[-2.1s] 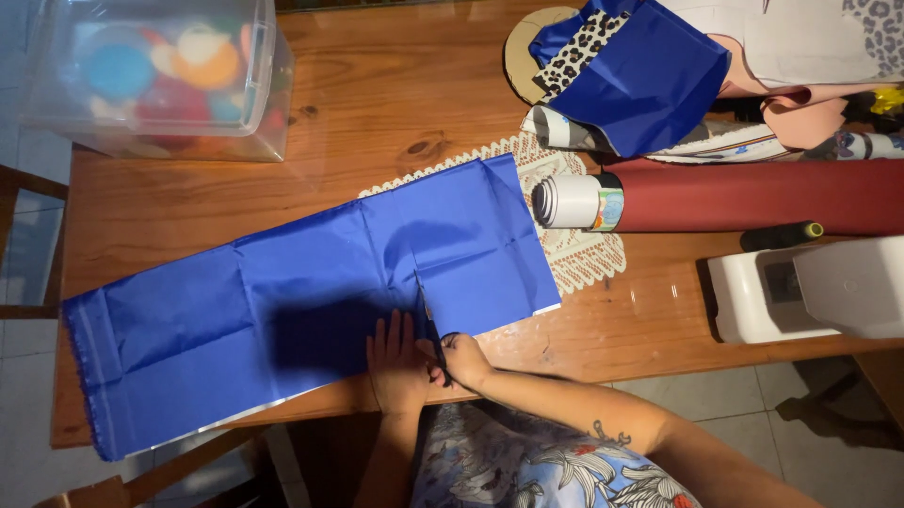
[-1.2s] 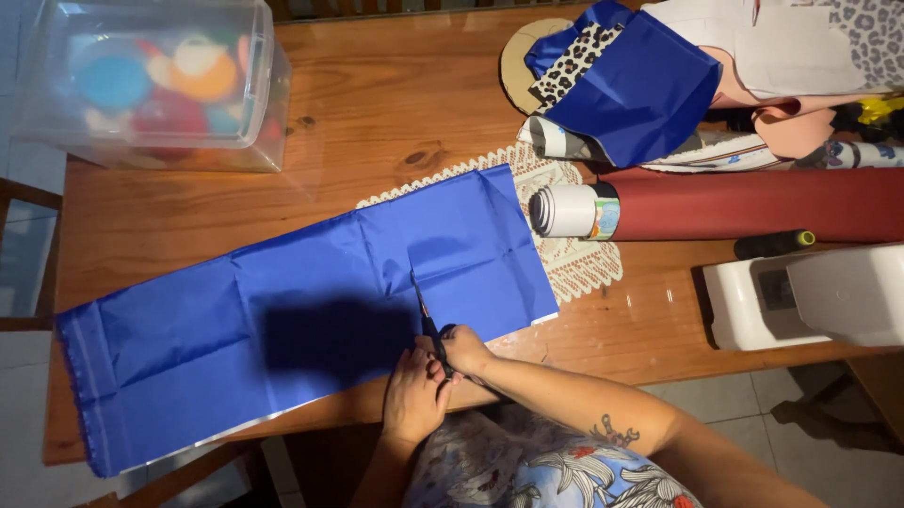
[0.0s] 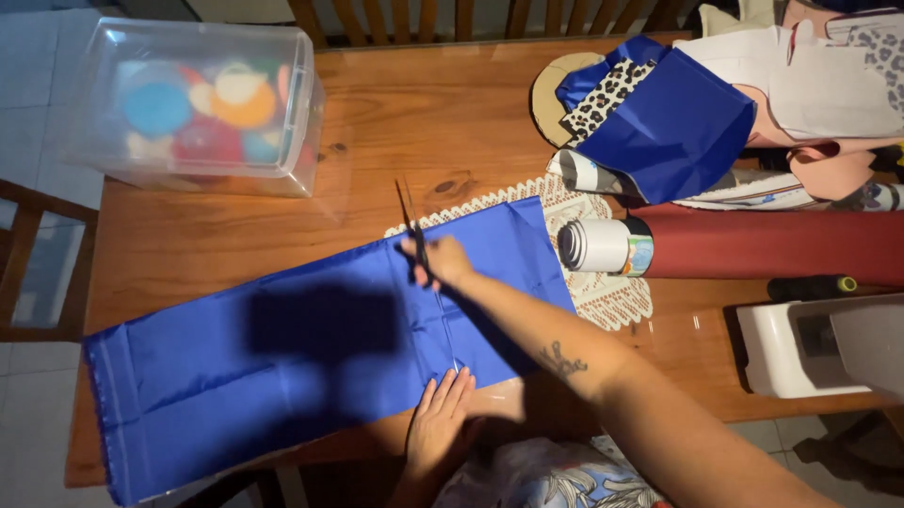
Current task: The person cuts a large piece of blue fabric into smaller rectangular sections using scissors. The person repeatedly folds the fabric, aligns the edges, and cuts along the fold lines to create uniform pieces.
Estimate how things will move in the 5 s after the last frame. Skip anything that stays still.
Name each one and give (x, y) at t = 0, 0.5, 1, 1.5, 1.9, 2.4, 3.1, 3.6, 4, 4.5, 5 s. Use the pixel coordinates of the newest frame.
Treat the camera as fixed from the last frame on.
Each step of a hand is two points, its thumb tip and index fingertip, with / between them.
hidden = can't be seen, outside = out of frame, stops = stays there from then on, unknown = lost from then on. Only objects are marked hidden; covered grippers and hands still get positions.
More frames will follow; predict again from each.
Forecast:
black scissors with red-lined handles: (417, 237) (579, 282) (659, 324) stops
long blue fabric sheet: (274, 361) (258, 365) (236, 360) stops
left hand: (481, 418)/(472, 378) (392, 399)/(366, 366) (458, 365)/(452, 338) (467, 362)/(466, 336) (468, 359)/(467, 331) (472, 340)/(464, 297) (474, 342)/(457, 293) (473, 341)/(448, 289) (472, 341)/(453, 292) stops
right hand: (403, 242)/(417, 277) (596, 301)/(602, 289) (665, 337)/(664, 324) (508, 249)/(523, 215) (503, 222)/(513, 218) (503, 219)/(509, 214) (503, 220)/(508, 213) (500, 223)/(505, 217) (501, 223)/(507, 219) (502, 224)/(508, 221) (493, 230)/(497, 209)

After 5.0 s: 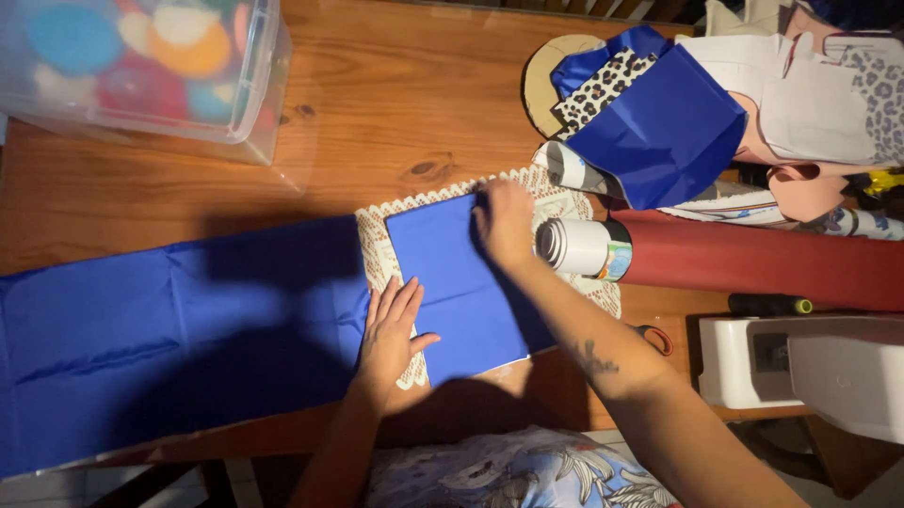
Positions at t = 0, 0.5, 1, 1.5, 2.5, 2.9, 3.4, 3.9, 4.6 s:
black scissors with red-lined handles: (638, 333) (638, 333) (638, 333) (628, 326) (546, 426) (528, 412) (531, 403) (532, 397) (505, 385)
left hand: (441, 338)/(421, 288) (464, 319)/(436, 279) (478, 271)/(476, 244) (493, 282)/(487, 245) (506, 292)/(486, 248) stops
right hand: (471, 217)/(477, 196) (438, 278)/(439, 231) (477, 247)/(476, 208) (637, 347)/(639, 324) (539, 440)/(529, 469) (525, 421)/(494, 435) (509, 407)/(499, 442) (506, 412)/(500, 436) (482, 399)/(475, 413)

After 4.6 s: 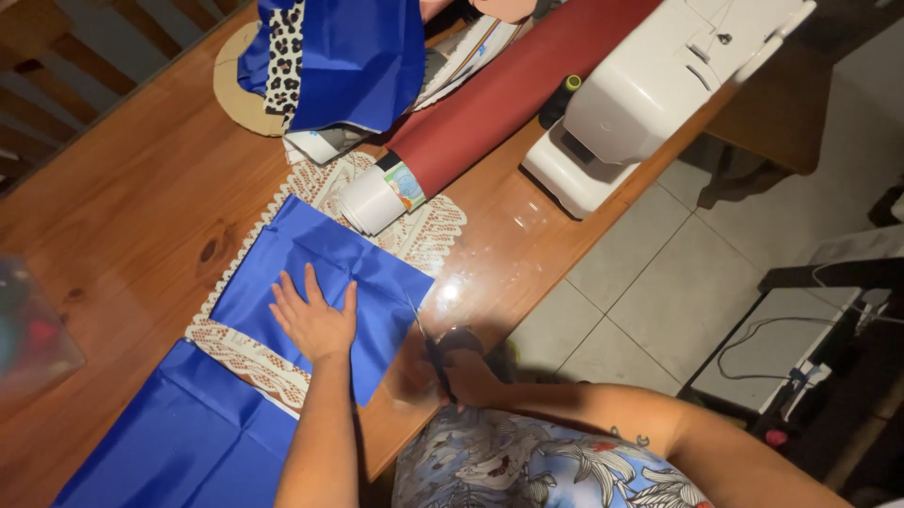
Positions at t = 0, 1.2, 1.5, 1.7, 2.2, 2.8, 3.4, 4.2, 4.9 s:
black scissors with red-lined handles: (432, 349) (429, 338) (428, 334) (429, 332) (430, 324) (424, 314) (418, 305) (411, 291) (408, 281)
left hand: (352, 284)/(307, 266) (355, 286)/(309, 269) (357, 287)/(312, 269) (358, 286)/(311, 269) (363, 290)/(313, 271) stops
right hand: (432, 373)/(436, 388) (426, 352)/(439, 375) (432, 351)/(440, 365) (431, 349)/(438, 363) (442, 340)/(452, 344) (423, 328)/(435, 337) (405, 314)/(437, 324) (399, 313)/(434, 315) (412, 300)/(432, 304)

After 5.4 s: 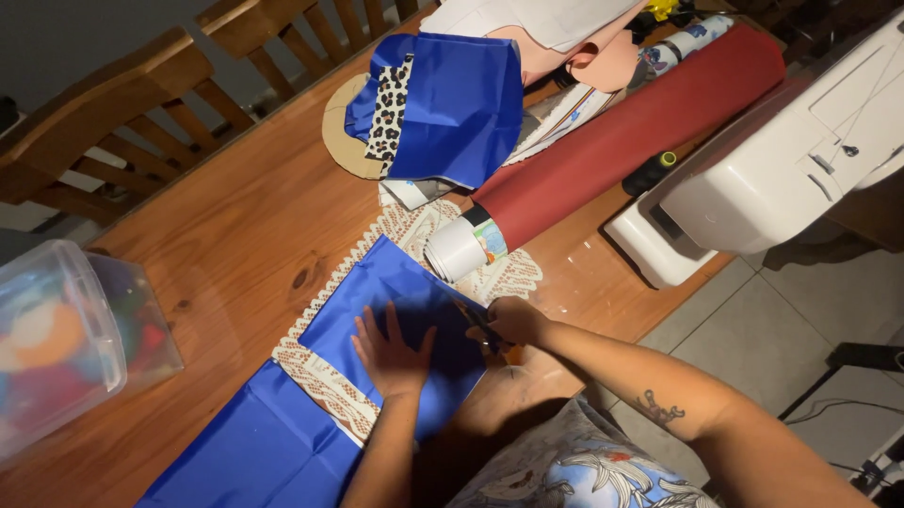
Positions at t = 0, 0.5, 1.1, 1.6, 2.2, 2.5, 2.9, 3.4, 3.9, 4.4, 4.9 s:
black scissors with red-lined handles: (476, 323) (475, 318) (462, 302) (455, 291) (465, 305) (455, 302) (448, 296) (442, 291) (443, 291) (449, 295) (487, 314)
left hand: (434, 330)/(387, 305) (436, 330)/(389, 305) (436, 331)/(389, 304) (434, 332)/(391, 306) (443, 342)/(403, 309) (441, 342)/(401, 310) (441, 343)/(402, 312) (443, 350)/(405, 313) (445, 354)/(407, 315) (444, 358)/(411, 320) (444, 364)/(413, 322)
right hand: (476, 338)/(492, 340) (483, 325)/(486, 328) (471, 313)/(473, 315) (446, 312)/(478, 315) (457, 325)/(486, 324) (443, 321)/(476, 323) (437, 316)/(470, 318) (435, 314)/(468, 316) (431, 311)/(466, 315) (433, 313)/(464, 315) (486, 326)/(511, 328)

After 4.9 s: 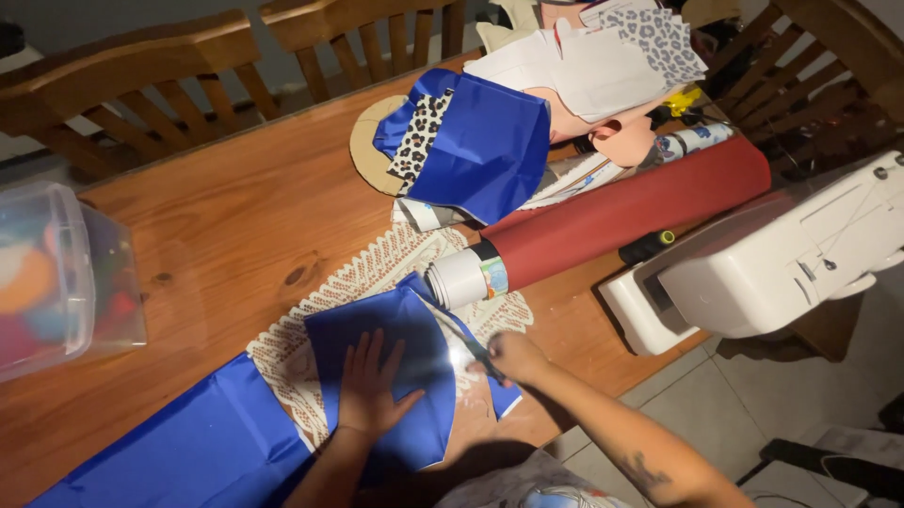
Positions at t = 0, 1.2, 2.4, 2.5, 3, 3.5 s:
black scissors with red-lined handles: (476, 350) (529, 432) (553, 456) (548, 456) (538, 454) (530, 439)
small folded blue fabric piece: (380, 378) (436, 429) (446, 416) stops
left hand: (422, 392)/(401, 344) (443, 438)/(452, 391) (508, 404)/(501, 362) stops
right hand: (473, 362)/(497, 368) (539, 457)/(543, 483) (563, 480)/(560, 505) (554, 477)/(554, 502) (544, 476)/(540, 503) (534, 459)/(522, 489)

